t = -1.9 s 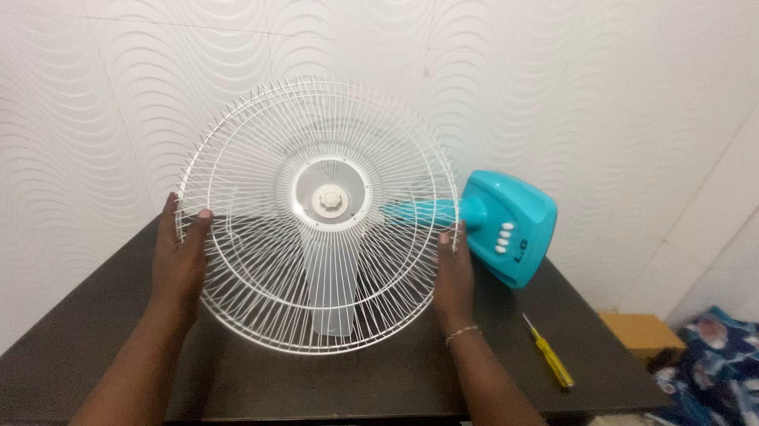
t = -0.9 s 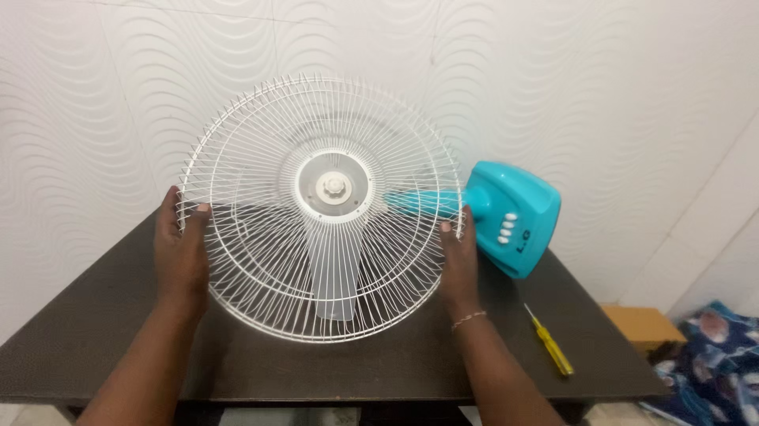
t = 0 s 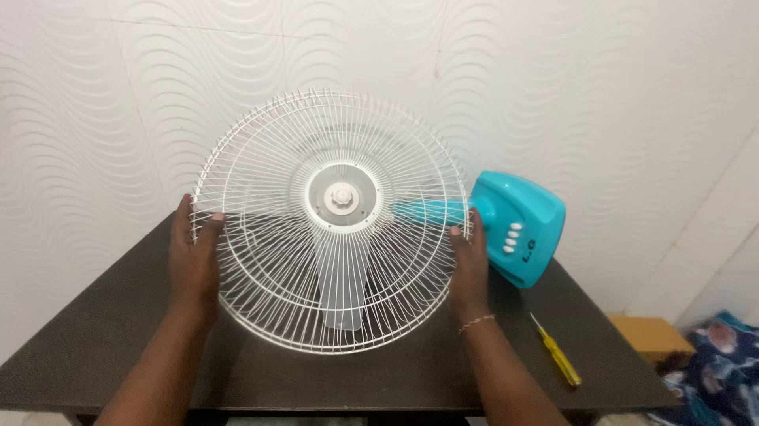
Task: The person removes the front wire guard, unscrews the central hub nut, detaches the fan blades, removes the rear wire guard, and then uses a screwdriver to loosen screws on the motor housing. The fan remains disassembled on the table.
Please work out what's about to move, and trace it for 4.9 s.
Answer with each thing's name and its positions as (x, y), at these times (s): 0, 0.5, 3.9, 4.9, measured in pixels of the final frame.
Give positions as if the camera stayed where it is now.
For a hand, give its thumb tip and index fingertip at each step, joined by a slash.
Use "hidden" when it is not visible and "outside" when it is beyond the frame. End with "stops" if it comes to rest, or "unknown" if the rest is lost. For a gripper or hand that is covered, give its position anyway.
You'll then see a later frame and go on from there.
white front wire guard with center ring: (337, 209) (326, 185) (204, 270) (204, 270)
translucent three-blade fan rotor: (342, 217) (342, 217) (342, 217) (374, 212)
white plastic hub nut: (342, 196) (342, 196) (342, 196) (375, 198)
left hand: (221, 217)/(188, 201) (195, 199)/(161, 176) (167, 206)/(164, 196) (357, 188)/(357, 176)
right hand: (455, 226)/(473, 211) (453, 212)/(477, 187) (377, 239)/(386, 207) (357, 200)/(387, 196)

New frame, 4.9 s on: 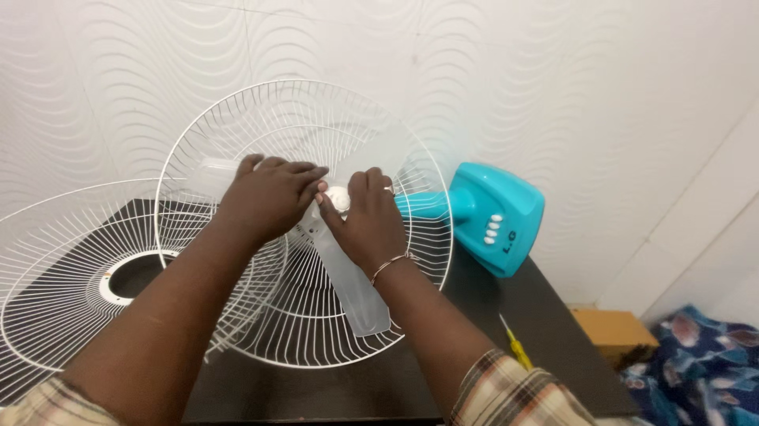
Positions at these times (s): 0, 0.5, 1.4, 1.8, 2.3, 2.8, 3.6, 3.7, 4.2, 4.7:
translucent three-blade fan rotor: (331, 219) (329, 222) (326, 219) (330, 225) (329, 220) (327, 224) (326, 214) (327, 214) (335, 217) (320, 199)
left hand: (319, 186)/(320, 171) (319, 185)/(322, 170) (321, 182)/(322, 164) (322, 188)/(327, 170) (322, 191)/(326, 173) (322, 195)/(326, 174) (321, 188)/(325, 172) (323, 188)/(326, 172) (324, 193)/(325, 172) (226, 217)/(209, 179)
right hand: (318, 200)/(352, 195) (322, 195)/(351, 204) (325, 187)/(355, 209) (329, 195)/(363, 204) (329, 197)/(354, 190) (331, 196)/(360, 203) (331, 182)/(364, 219) (331, 183)/(364, 216) (332, 188)/(369, 212) (327, 185)/(359, 200)

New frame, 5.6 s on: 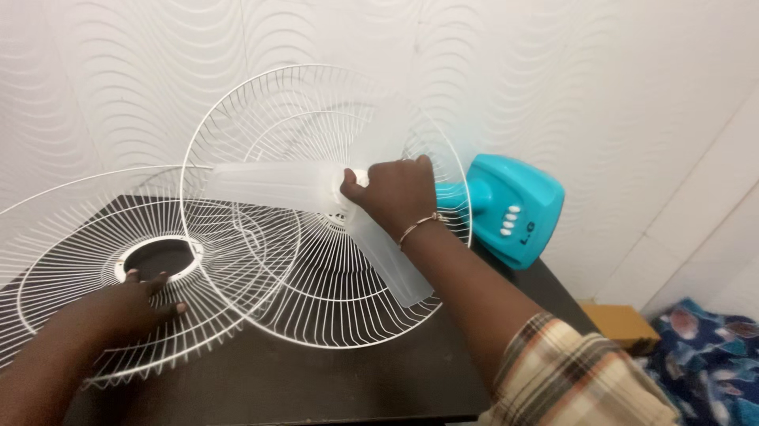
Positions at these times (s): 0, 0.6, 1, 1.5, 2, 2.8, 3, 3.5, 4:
white front wire guard with center ring: (157, 262) (138, 264) stops
translucent three-blade fan rotor: (334, 189) (361, 190) (360, 191) (376, 209) (390, 220) (386, 221) (383, 221) (388, 220) (382, 220)
white plastic hub nut: (359, 179) (387, 184) (386, 187) (386, 189) (395, 197) stops
teal table fan with rear wire guard: (444, 195) (471, 197) (466, 197) (462, 192) stops
left hand: (186, 308)/(165, 275) (149, 307)/(144, 280) (116, 233)/(103, 226) (375, 206)/(380, 162) (395, 213)/(403, 185) (387, 209)/(408, 184) (390, 205)/(405, 181) (393, 189)/(402, 169) (387, 207)/(412, 181)
right hand: (348, 177)/(384, 200) (376, 179)/(409, 207) (373, 182)/(399, 212) (376, 204)/(414, 199) (405, 204)/(411, 225) (402, 206)/(412, 233) (401, 208)/(410, 233) (404, 206)/(405, 229) (401, 213)/(403, 234)

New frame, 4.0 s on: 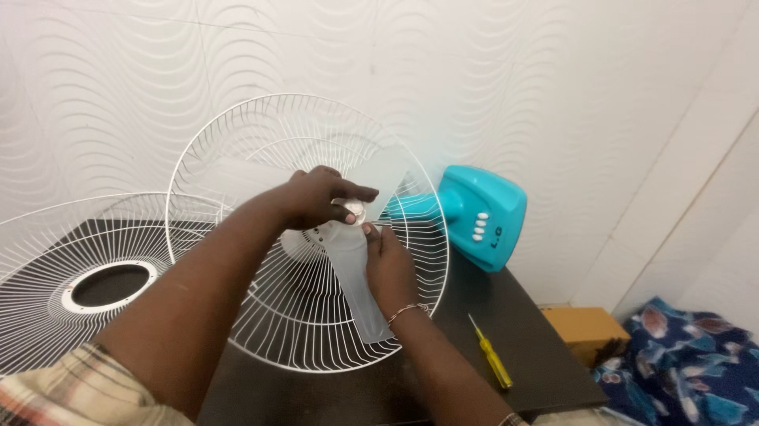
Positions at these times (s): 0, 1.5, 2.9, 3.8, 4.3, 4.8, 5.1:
translucent three-blade fan rotor: (350, 234) (335, 218) (329, 215) (325, 218) (329, 218) (326, 214) (326, 212)
left hand: (353, 222)/(376, 196) (349, 245)/(329, 177) (349, 263)/(351, 181) (349, 253)/(350, 175) (347, 261)/(350, 181) (344, 258)/(351, 180) (344, 254)/(348, 178)
right hand: (367, 227)/(371, 247) (333, 197)/(366, 208) (334, 213)/(360, 214) (335, 192)/(355, 225) (333, 209)/(362, 218) (334, 203)/(362, 224) (332, 197)/(356, 222)

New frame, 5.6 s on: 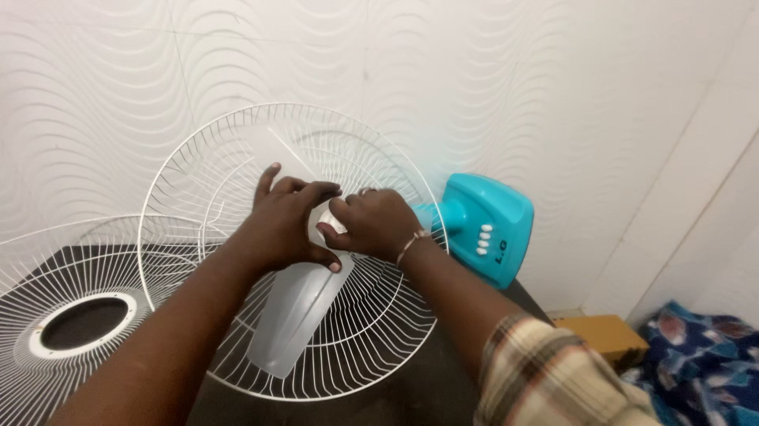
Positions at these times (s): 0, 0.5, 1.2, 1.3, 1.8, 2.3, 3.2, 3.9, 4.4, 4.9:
left hand: (341, 274)/(341, 189) (339, 275)/(347, 188) (339, 275)/(343, 189) (340, 272)/(344, 188) (338, 262)/(334, 187) (341, 271)/(337, 185) (332, 256)/(294, 201) (304, 263)/(315, 196) (305, 265)/(321, 202) (311, 260)/(305, 200)
right hand: (322, 227)/(346, 215) (321, 223)/(351, 228) (320, 223)/(351, 228) (320, 222)/(349, 226) (320, 219)/(343, 212) (319, 210)/(343, 220) (317, 204)/(350, 226) (318, 218)/(354, 216) (319, 217)/(335, 206) (320, 195)/(342, 226)

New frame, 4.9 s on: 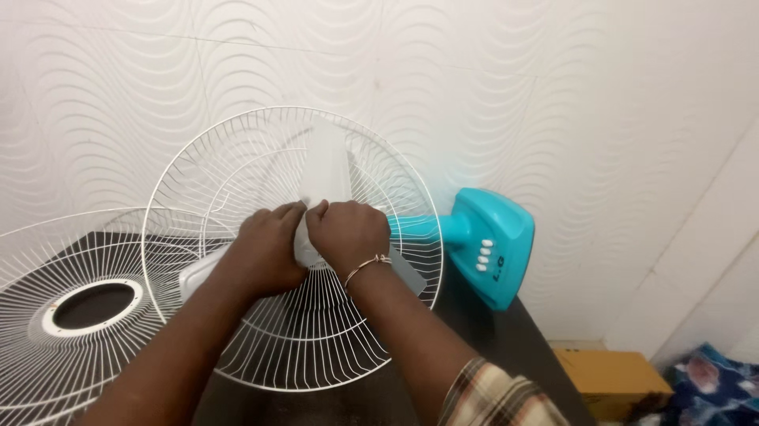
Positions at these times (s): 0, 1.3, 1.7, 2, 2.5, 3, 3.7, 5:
right hand: (316, 202)/(337, 234) (311, 211)/(339, 225) (306, 212)/(341, 231) (313, 231)/(341, 213) (313, 224)/(339, 215) (311, 208)/(343, 239) (316, 234)/(338, 214) (336, 236)/(321, 212)

